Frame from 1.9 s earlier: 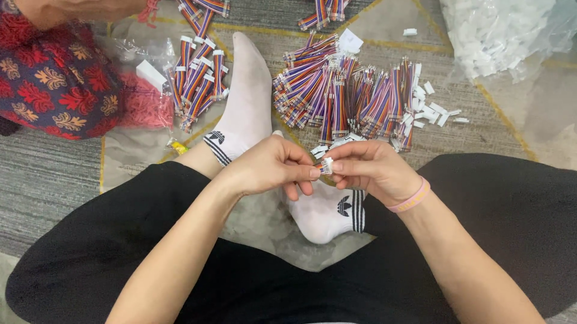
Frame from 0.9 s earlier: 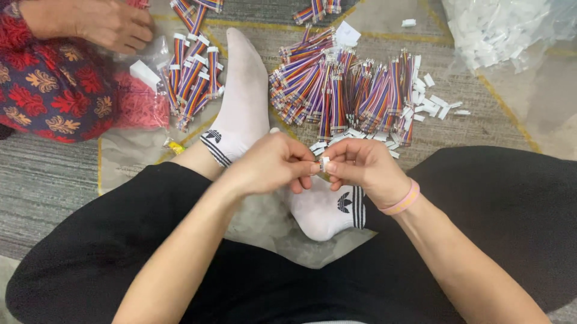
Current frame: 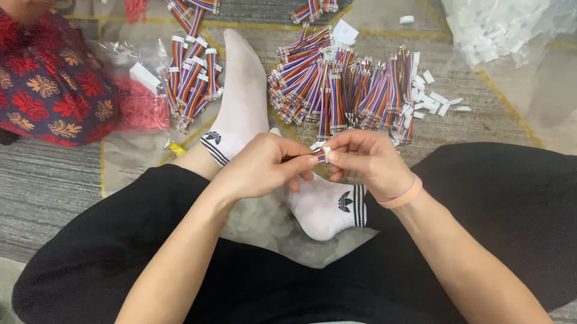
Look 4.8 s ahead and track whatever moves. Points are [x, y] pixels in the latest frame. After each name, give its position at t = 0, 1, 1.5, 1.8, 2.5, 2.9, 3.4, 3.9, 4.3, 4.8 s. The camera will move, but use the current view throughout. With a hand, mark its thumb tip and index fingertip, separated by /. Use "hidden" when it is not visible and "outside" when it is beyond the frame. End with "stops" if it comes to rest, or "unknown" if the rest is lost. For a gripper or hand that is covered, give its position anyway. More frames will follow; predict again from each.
multicolored ribbon cable: [317, 157] [313, 157] [309, 159] [314, 156] [173, 82] hidden hidden hidden hidden hidden
small white plastic connector: [326, 154] [321, 158] [323, 158] [323, 153] [173, 55] hidden hidden hidden hidden hidden
handful of white plastic connectors: [436, 102] [436, 102] [436, 102] [436, 102] [436, 102] hidden hidden hidden [477, 95] [417, 147]
left hand: [307, 165]/[312, 171] [308, 165]/[310, 179] [306, 165]/[306, 165] [316, 161]/[307, 168] [186, 86]/[170, 66] [217, 100]/[210, 86] [217, 94]/[216, 92] [292, 133]/[281, 130] [310, 157]/[302, 152] [316, 131]/[266, 67]
right hand: [330, 158]/[329, 149] [320, 162]/[318, 154] [325, 161]/[323, 152] [322, 157]/[320, 148] [445, 83]/[465, 73] [407, 75]/[419, 64] [410, 77]/[419, 85] [408, 68]/[418, 82] [478, 61]/[474, 65] [398, 112]/[388, 119]

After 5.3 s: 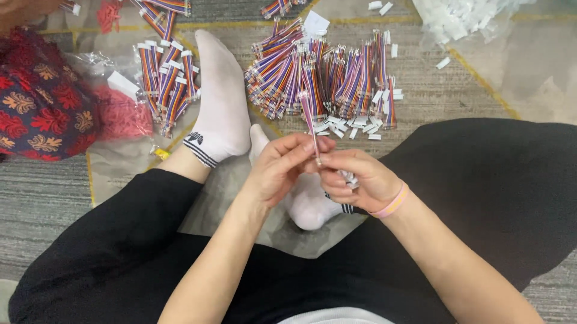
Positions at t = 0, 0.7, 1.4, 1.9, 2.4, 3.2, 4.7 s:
handful of white plastic connectors: [350, 179] [347, 163] [345, 145] [348, 162] [338, 161] [313, 166] [341, 154]
multicolored ribbon cable: [311, 128] [302, 141] [309, 185] [316, 151] [320, 158] [306, 156] [306, 162]
left hand: [311, 143]/[321, 145] [319, 148]/[321, 155] [320, 164]/[326, 166] [318, 154]/[322, 155] [318, 164]/[325, 160] [301, 160]/[308, 156] [301, 169]/[302, 174]
right hand: [324, 154]/[324, 169] [317, 170]/[325, 183] [316, 146]/[311, 148] [335, 125]/[317, 132] [326, 147]/[314, 137] [317, 151]/[319, 147] [322, 162]/[312, 149]

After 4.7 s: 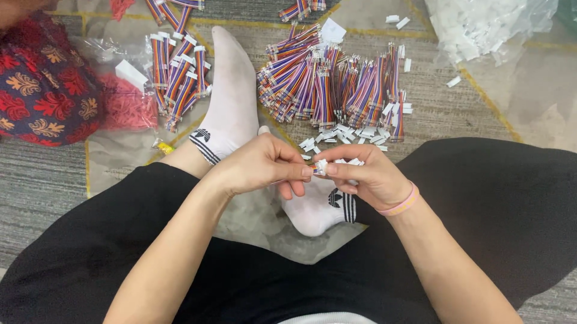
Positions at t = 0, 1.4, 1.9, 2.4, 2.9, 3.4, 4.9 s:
handful of white plastic connectors: [352, 165] [344, 164] [342, 165] [339, 167] [347, 157] [345, 158] [346, 169]
multicolored ribbon cable: [312, 168] [310, 167] [309, 167] [310, 169] [313, 157] [313, 157] hidden
small white plastic connector: [321, 167] [318, 164] [317, 167] [317, 166] [322, 154] [321, 154] hidden
left hand: [307, 175]/[307, 179] [303, 172]/[307, 182] [300, 174]/[300, 189] [302, 172]/[297, 185] [307, 166]/[302, 164] [313, 165]/[308, 165] [323, 136]/[330, 134]
right hand: [328, 169]/[319, 155] [320, 168]/[319, 159] [314, 170]/[315, 160] [315, 168]/[315, 159] [322, 160]/[322, 150] [320, 159]/[319, 151] [328, 144]/[324, 149]

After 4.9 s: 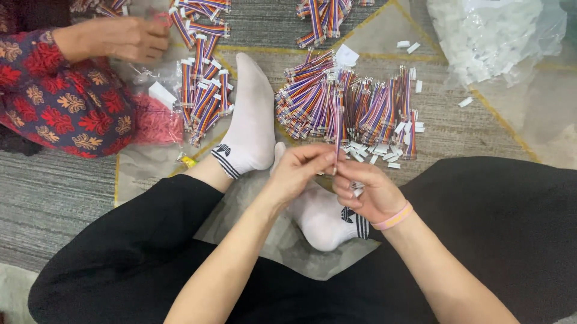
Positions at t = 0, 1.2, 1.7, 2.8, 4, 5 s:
handful of white plastic connectors: [357, 188] [365, 184] [353, 197] [350, 185] [353, 182] [349, 173]
multicolored ribbon cable: [338, 140] [324, 155] [321, 157] [315, 160] [329, 164] [319, 176]
left hand: [335, 157]/[341, 155] [299, 154]/[309, 152] [307, 139]/[296, 101] [316, 146]/[325, 150] [328, 170]/[332, 174] [317, 180]/[323, 177]
right hand: [339, 165]/[335, 169] [349, 154]/[344, 162] [325, 185]/[327, 193] [325, 186]/[333, 199] [342, 149]/[333, 151] [329, 180]/[325, 162]

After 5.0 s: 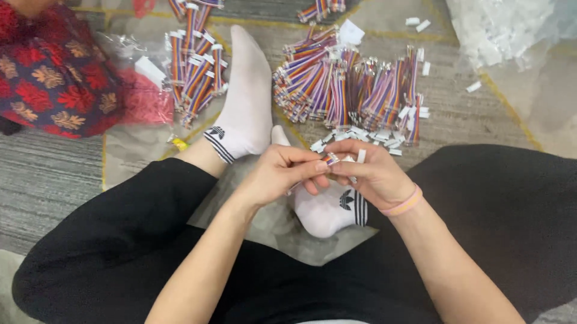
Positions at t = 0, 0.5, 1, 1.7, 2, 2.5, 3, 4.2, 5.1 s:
handful of white plastic connectors: [355, 160] [360, 168] [361, 175] [366, 176] [365, 175] [362, 167] [363, 170] [359, 170] [355, 173]
multicolored ribbon cable: [323, 164] [336, 176] [330, 171] [326, 174] [324, 175] [322, 175] [324, 174] [320, 172] [320, 176]
small white plastic connector: hidden [333, 160] [336, 169] [334, 172] [333, 173] [331, 173] stops
left hand: [322, 167]/[327, 165] [331, 182]/[336, 179] [326, 178]/[332, 176] [318, 181]/[319, 184] [317, 182]/[319, 184] [315, 180]/[319, 182] [317, 180]/[318, 183] [311, 176]/[314, 188] [312, 180]/[308, 192]
right hand: [334, 168]/[329, 148] [341, 154]/[336, 146] [338, 173]/[332, 164] [342, 173]/[335, 163] [340, 176]/[335, 165] [337, 177]/[334, 166] [338, 176]/[333, 167] [330, 175]/[330, 166] [327, 176]/[329, 167]

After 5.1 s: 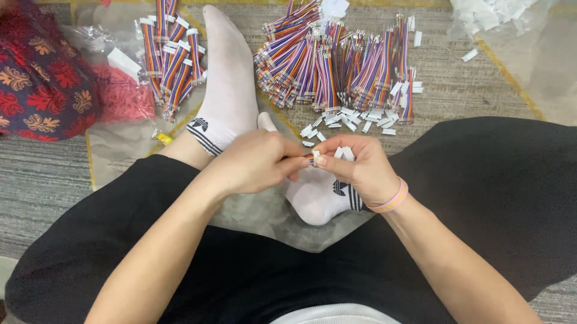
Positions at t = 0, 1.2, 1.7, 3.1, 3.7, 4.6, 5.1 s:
handful of white plastic connectors: [344, 154] [346, 151] [345, 149] [341, 166] [335, 154] [353, 141] [353, 155]
multicolored ribbon cable: hidden hidden hidden [318, 117] [304, 128] [316, 175] [311, 156]
left hand: [299, 164]/[296, 177] [299, 150]/[301, 159] [305, 150]/[301, 156] [310, 137]/[311, 132] [317, 132]/[322, 132] [333, 158]/[337, 161] [321, 143]/[327, 146]
right hand: [316, 160]/[317, 150] [319, 158]/[319, 149] [317, 157]/[318, 148] [318, 144]/[315, 149] [317, 159]/[314, 164] [321, 135]/[314, 135] [349, 119]/[313, 128]

